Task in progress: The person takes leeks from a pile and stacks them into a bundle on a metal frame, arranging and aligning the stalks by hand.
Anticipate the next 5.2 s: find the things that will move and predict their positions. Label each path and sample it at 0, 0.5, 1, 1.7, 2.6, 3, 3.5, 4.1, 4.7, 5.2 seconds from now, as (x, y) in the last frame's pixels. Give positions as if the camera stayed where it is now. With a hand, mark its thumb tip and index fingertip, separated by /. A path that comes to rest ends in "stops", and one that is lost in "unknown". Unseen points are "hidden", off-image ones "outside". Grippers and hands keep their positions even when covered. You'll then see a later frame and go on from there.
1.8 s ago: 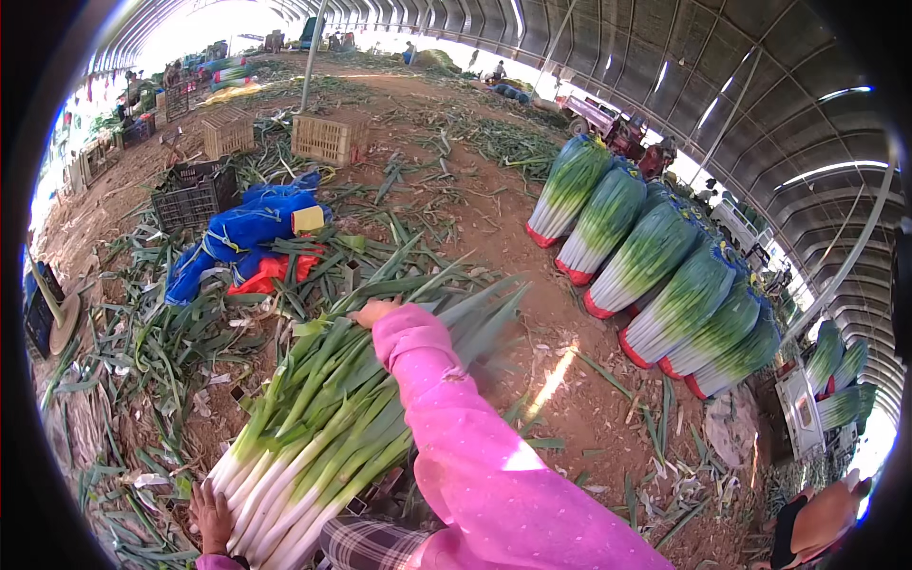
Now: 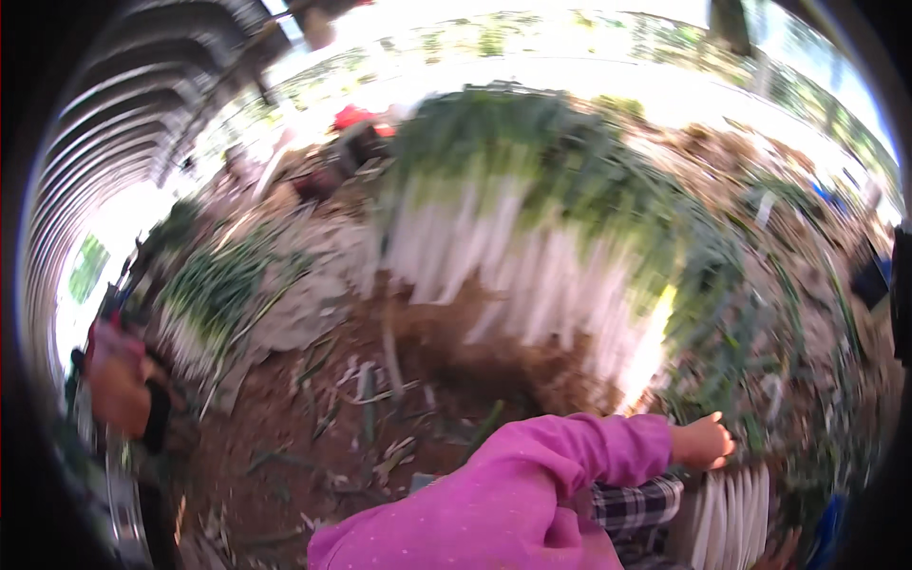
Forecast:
small bunch of leeks: hidden hidden hidden hidden (558, 267) (547, 263) (530, 333) (767, 453) outside outside
left hand: (713, 460)/(717, 452) (457, 402)/(452, 400) (472, 404)/(469, 401) (528, 342)/(520, 320) (539, 317)/(517, 288) (538, 345)/(539, 321) (356, 485)/(415, 424) (547, 475)/(618, 453) (747, 489)/(754, 491) (749, 468)/(756, 477)

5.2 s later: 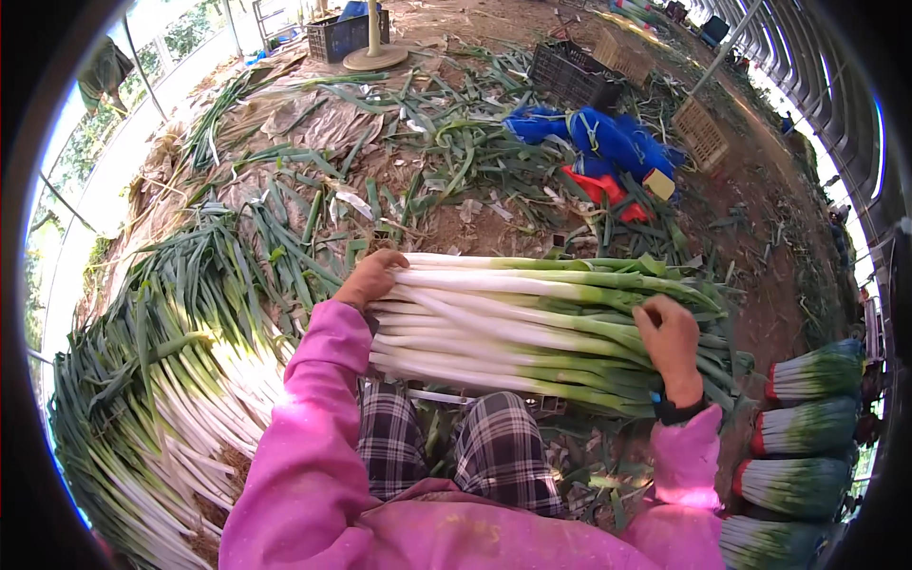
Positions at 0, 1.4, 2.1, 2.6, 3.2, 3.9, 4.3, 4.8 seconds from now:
small bunch of leeks: (539, 294) (537, 286) (527, 276) (538, 279) stops
left hand: (392, 275)/(408, 264) (433, 300)/(446, 287) (406, 309)/(407, 299) (431, 301)/(414, 266) (433, 302)/(418, 267) (422, 297)/(409, 262) stops
right hand: (630, 316)/(639, 310) (618, 348)/(615, 316) (579, 325)/(582, 266) (564, 340)/(584, 278) (561, 338)/(581, 282) (563, 327)/(581, 277) (724, 345)/(722, 339) (746, 351)/(749, 346)

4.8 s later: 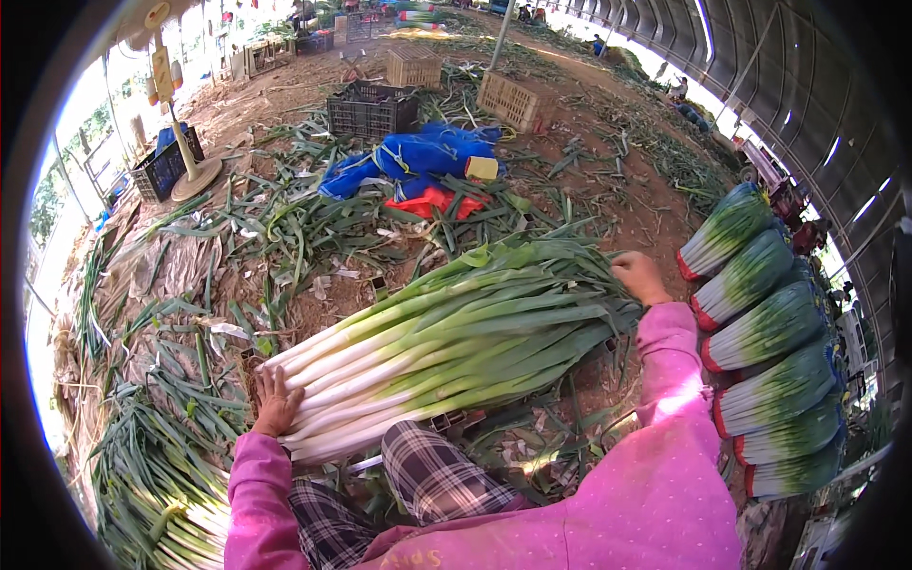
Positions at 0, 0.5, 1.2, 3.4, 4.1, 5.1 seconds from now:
thick leek with long leaves: hidden hidden hidden (202, 559) (247, 477) (420, 370)
torn green leaf tips: (616, 265) (663, 276) hidden hidden hidden hidden
right hand: (615, 266)/(617, 259) (668, 277)/(667, 278) (609, 297)/(618, 293) (425, 331)/(407, 280) (302, 424)/(292, 390) (510, 353)/(520, 355)

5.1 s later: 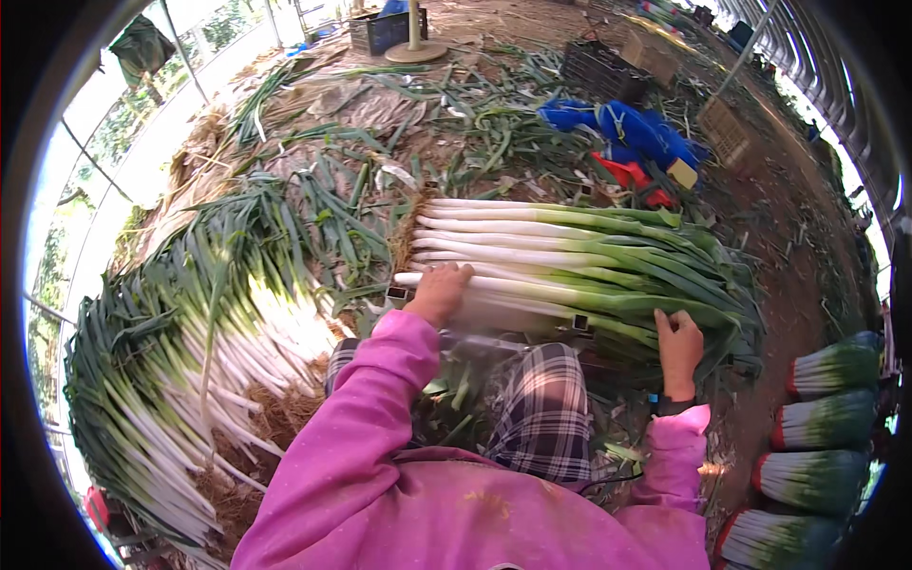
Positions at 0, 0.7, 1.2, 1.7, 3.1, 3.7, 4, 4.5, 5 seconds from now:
slender leek: hidden hidden hidden hidden hidden (230, 350) (306, 286) (520, 256) (556, 282)
thin pale leek: (211, 335) (211, 335) (211, 335) (211, 335) (211, 335) (259, 348) (283, 409) stops
left hand: (457, 286)/(471, 272) (462, 300)/(468, 278) (517, 306)/(523, 278) (513, 309)/(518, 279) (523, 303)/(530, 279) (238, 364)/(234, 360) (301, 304)/(298, 295) (518, 260)/(536, 240) (536, 281)/(540, 270)
right hand: (658, 314)/(662, 322) (613, 323)/(612, 306) (622, 329)/(630, 318) (747, 305)/(754, 326) (598, 331)/(609, 301) (612, 330)/(620, 303) (608, 330)/(617, 303) (594, 334)/(608, 308) (589, 334)/(605, 309)

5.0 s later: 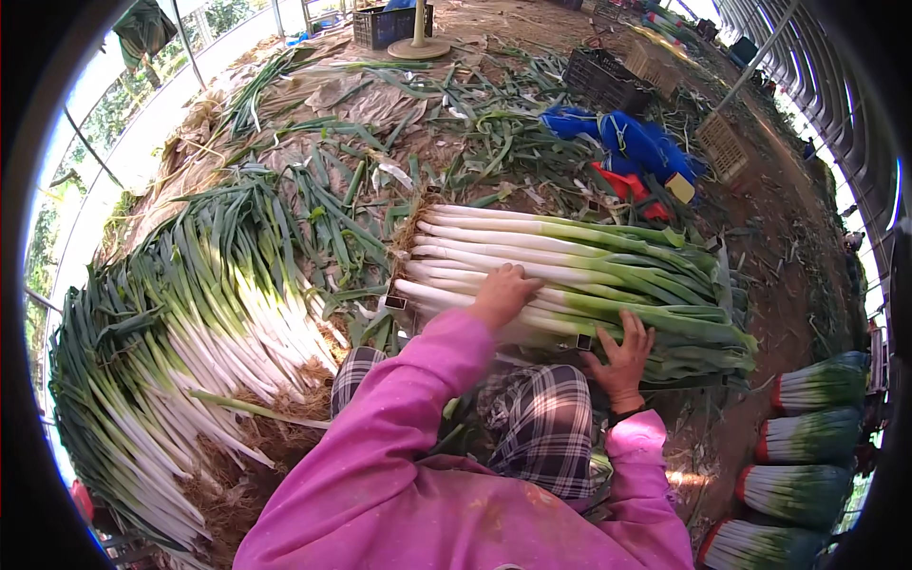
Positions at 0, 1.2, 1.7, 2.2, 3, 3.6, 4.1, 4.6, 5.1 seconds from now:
thin pale leek: (268, 412) (260, 386) (547, 299) (543, 307) hidden hidden hidden hidden hidden
slender leek: hidden hidden hidden hidden (199, 354) (201, 331) (362, 188) (535, 273) hidden
left hand: (533, 294)/(537, 283) (267, 379)/(260, 378) (532, 299)/(547, 288) (529, 309)/(520, 302) (239, 349)/(233, 344) (228, 339)/(223, 341) (334, 248)/(333, 220) (517, 274)/(526, 266) (233, 330)/(227, 331)
right hand: (586, 350)/(602, 326) (594, 349)/(606, 317) (581, 350)/(593, 319) (603, 334)/(610, 311) (620, 335)/(616, 304) (633, 343)/(630, 311) (617, 342)/(619, 310) (624, 316)/(635, 284) (618, 335)/(623, 280)

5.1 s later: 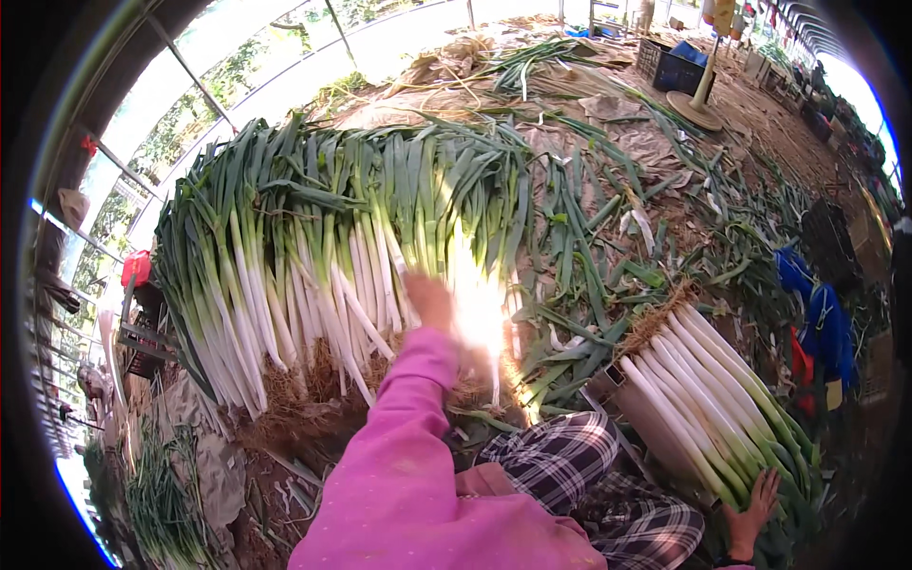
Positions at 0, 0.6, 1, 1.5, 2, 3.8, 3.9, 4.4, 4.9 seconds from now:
white and green leek: (395, 254) (407, 267) (441, 258) (759, 336) (718, 470) (702, 457) (702, 457) (702, 457) hidden
long white and green leek: hidden hidden hidden hidden hidden (433, 288) (434, 271) (765, 339) (715, 474)
left hand: (430, 275)/(422, 271) (418, 301)/(407, 294) (459, 257)/(452, 254) (720, 367)/(742, 341) (713, 470)/(728, 460) (449, 274)/(440, 278) (443, 246)/(432, 248) (760, 359)/(759, 342) (711, 480)/(725, 469)
right hand: (725, 505)/(762, 465) (729, 509)/(767, 470) (725, 501)/(764, 465) (715, 498)/(757, 469) (722, 518)/(734, 510) (725, 504)/(744, 486) stops

